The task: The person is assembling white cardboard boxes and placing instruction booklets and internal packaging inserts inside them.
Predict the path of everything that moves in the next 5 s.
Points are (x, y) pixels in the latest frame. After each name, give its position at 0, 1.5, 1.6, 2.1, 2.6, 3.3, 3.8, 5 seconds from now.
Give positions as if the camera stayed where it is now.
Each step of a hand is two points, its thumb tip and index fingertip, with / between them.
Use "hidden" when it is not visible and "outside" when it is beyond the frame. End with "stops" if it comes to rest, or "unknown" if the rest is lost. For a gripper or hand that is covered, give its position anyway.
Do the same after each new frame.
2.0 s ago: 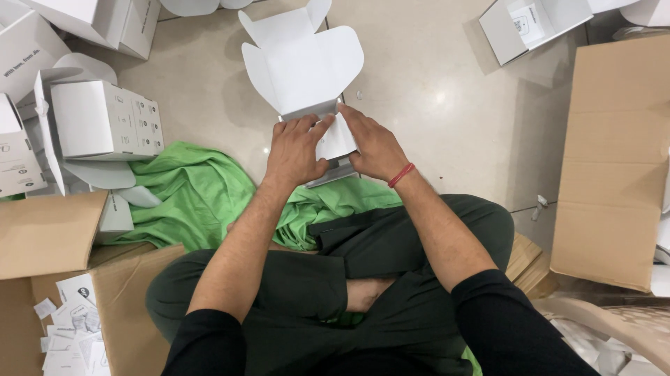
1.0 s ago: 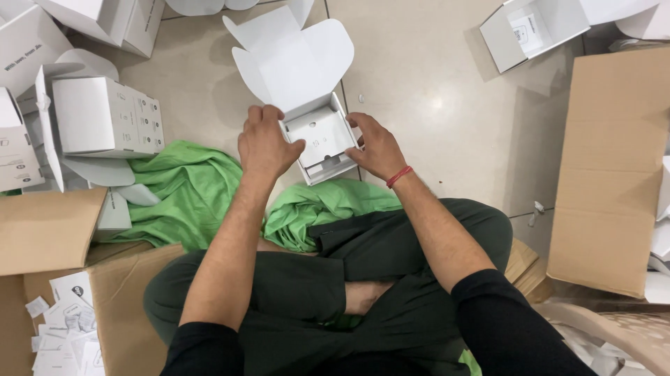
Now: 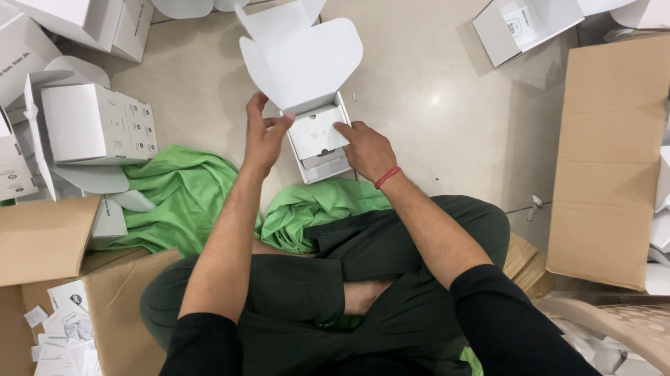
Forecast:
white Jio cardboard box: (314, 123) (317, 142) (315, 138) (312, 144) (320, 142) (324, 138) (322, 133) (325, 131)
white cardboard insert with holes: (317, 133) (318, 153) (316, 152) (308, 153) hidden hidden hidden hidden
left hand: (297, 122)/(262, 95) (284, 128)/(287, 102) (296, 137)/(289, 104) (302, 174)/(288, 97) (302, 156)/(303, 106) (292, 156)/(298, 103) (298, 141)/(288, 97) (292, 143)/(286, 93)
right hand: (350, 148)/(337, 125) (342, 146)/(356, 97) (339, 152)/(352, 100) (348, 137)/(349, 114) (343, 155)/(343, 95) (342, 144)/(338, 101) (340, 148)/(342, 95) (342, 150)/(346, 91)

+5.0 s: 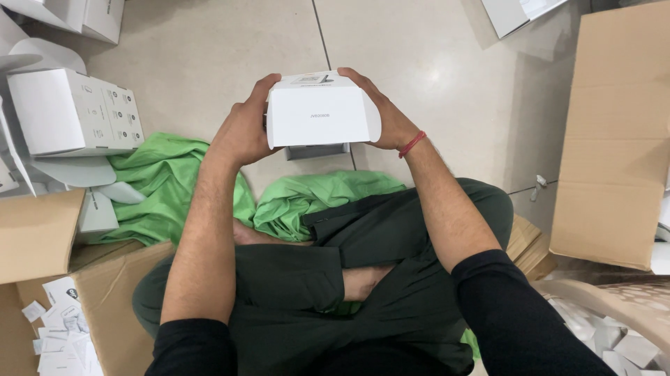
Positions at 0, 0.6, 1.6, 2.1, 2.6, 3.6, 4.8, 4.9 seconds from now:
white Jio cardboard box: (319, 115) (318, 115) (316, 130) (308, 119) (310, 116) (316, 112) stops
left hand: (284, 129)/(275, 74) (287, 125)/(274, 76) (298, 114)/(266, 91) (300, 129)/(270, 120) (300, 129)/(288, 136) (305, 125)/(283, 124) (305, 126)/(284, 118) (305, 126)/(285, 116)
right hand: (338, 135)/(340, 71) (337, 135)/(340, 71) (358, 96)/(355, 87) (340, 138)/(349, 106) (337, 158)/(341, 137) (335, 159)/(340, 136) (337, 160)/(348, 118) (337, 161)/(347, 121)

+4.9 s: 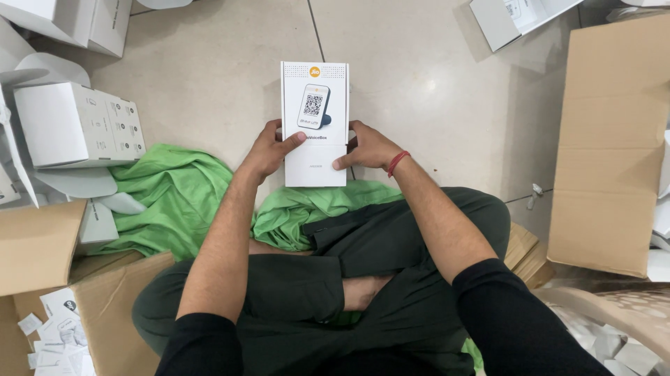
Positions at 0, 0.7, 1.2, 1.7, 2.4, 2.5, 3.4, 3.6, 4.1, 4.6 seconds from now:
white Jio cardboard box: (315, 122) (314, 116) (315, 99) (323, 97) outside stops
white Jio cardboard box: (79, 125) (79, 125) (79, 125) (79, 125) (86, 123) (84, 124) (302, 101) (289, 113) (290, 127) (303, 126)
left hand: (304, 134)/(284, 125) (311, 147)/(277, 103) (301, 151)/(300, 106) (296, 140)/(291, 95) (99, 146)/(13, 131) (103, 147)/(11, 130) (272, 130)/(274, 107) (226, 105)/(217, 97) (211, 88)/(169, 63) (248, 105)/(214, 73)
right hand: (336, 168)/(345, 129) (338, 162)/(349, 110) (346, 142)/(335, 100) (326, 154)/(322, 144) (379, 33)/outside (373, 41)/outside (379, 89)/(361, 82) (349, 115)/(348, 85) (329, 158)/(331, 126) (327, 160)/(335, 137)

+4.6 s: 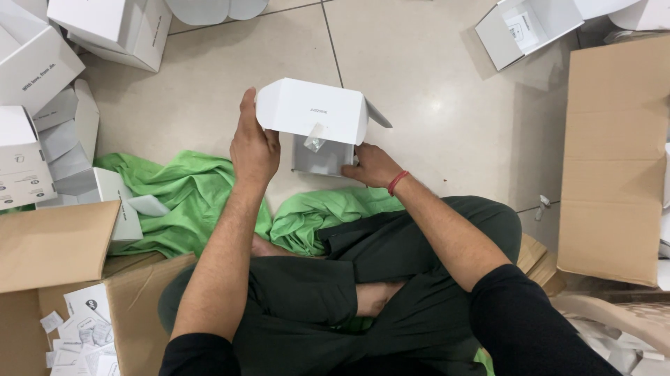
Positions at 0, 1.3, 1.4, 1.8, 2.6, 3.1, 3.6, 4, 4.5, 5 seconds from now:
white Jio cardboard box: (321, 139) (326, 125) stops
instruction booklet with QR code: hidden hidden hidden (98, 325) (84, 310) (84, 315) (9, 307) (334, 140) (342, 159) (329, 139)
small white packet: hidden hidden hidden hidden hidden hidden hidden (292, 144) (300, 160) (316, 155)
right hand: (343, 172)/(351, 150) (358, 142)/(376, 122) (362, 140)/(379, 122) (367, 142)/(378, 122) (365, 143)/(374, 125) (364, 145)/(372, 125) (363, 137)/(368, 118) (352, 144)/(345, 137) (351, 148)/(348, 134) (356, 141)/(360, 122)

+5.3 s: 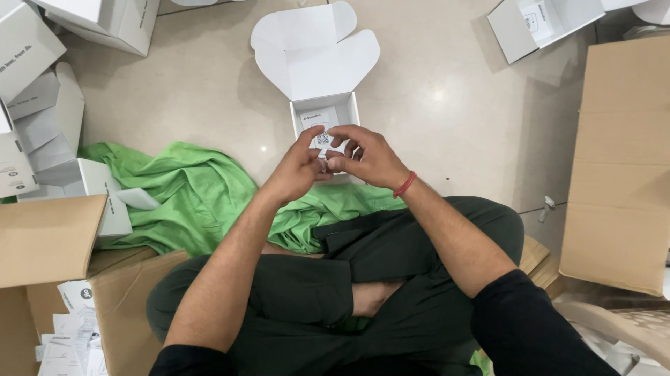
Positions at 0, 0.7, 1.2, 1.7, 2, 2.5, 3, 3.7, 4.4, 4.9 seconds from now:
small white packet: (326, 144) (330, 151) (333, 150) (341, 127) (341, 127) (341, 127) (341, 127) hidden hidden hidden
white cardboard insert with holes: hidden hidden hidden hidden hidden outside outside (347, 122) (338, 126) (338, 133)
left hand: (318, 161)/(323, 130) (336, 162)/(332, 138) (331, 157)/(326, 154) (308, 138)/(295, 121) (315, 155)/(310, 129) (319, 160)/(313, 127) (320, 155)/(313, 123) (328, 130)/(321, 111) (328, 148)/(312, 121) (327, 147)/(310, 125)
right hand: (332, 160)/(333, 138) (338, 154)/(332, 149) (340, 154)/(338, 132) (354, 131)/(364, 106) (356, 136)/(358, 119) (616, 100)/(639, 84) outside (399, 108)/(390, 106) (547, 330)/(553, 329) unknown

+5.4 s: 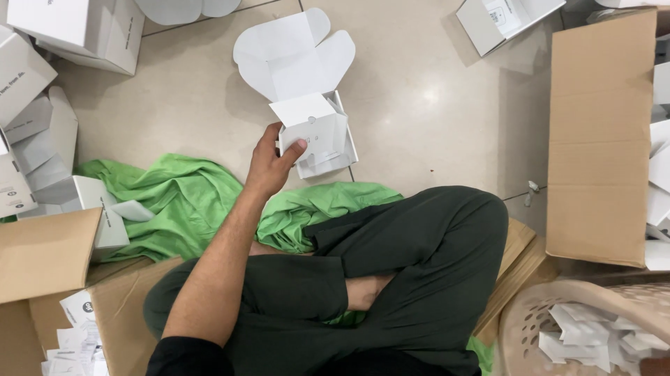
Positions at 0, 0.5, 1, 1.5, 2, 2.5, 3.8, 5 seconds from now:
white cardboard insert with holes: (312, 131) (310, 128) (304, 129) (312, 136) (316, 136) (301, 137) (217, 139) (217, 139)
white slotted cardboard tray insert: hidden (442, 172) (373, 131) (364, 105) (364, 105) (364, 105) (329, 93) (300, 130)
left hand: (303, 141)/(289, 126) (297, 135)/(292, 128) (292, 135)/(282, 117) (302, 144)/(291, 117) (301, 140)/(273, 113) (271, 126)/(285, 127) (297, 154)/(269, 131) (286, 150)/(277, 121)

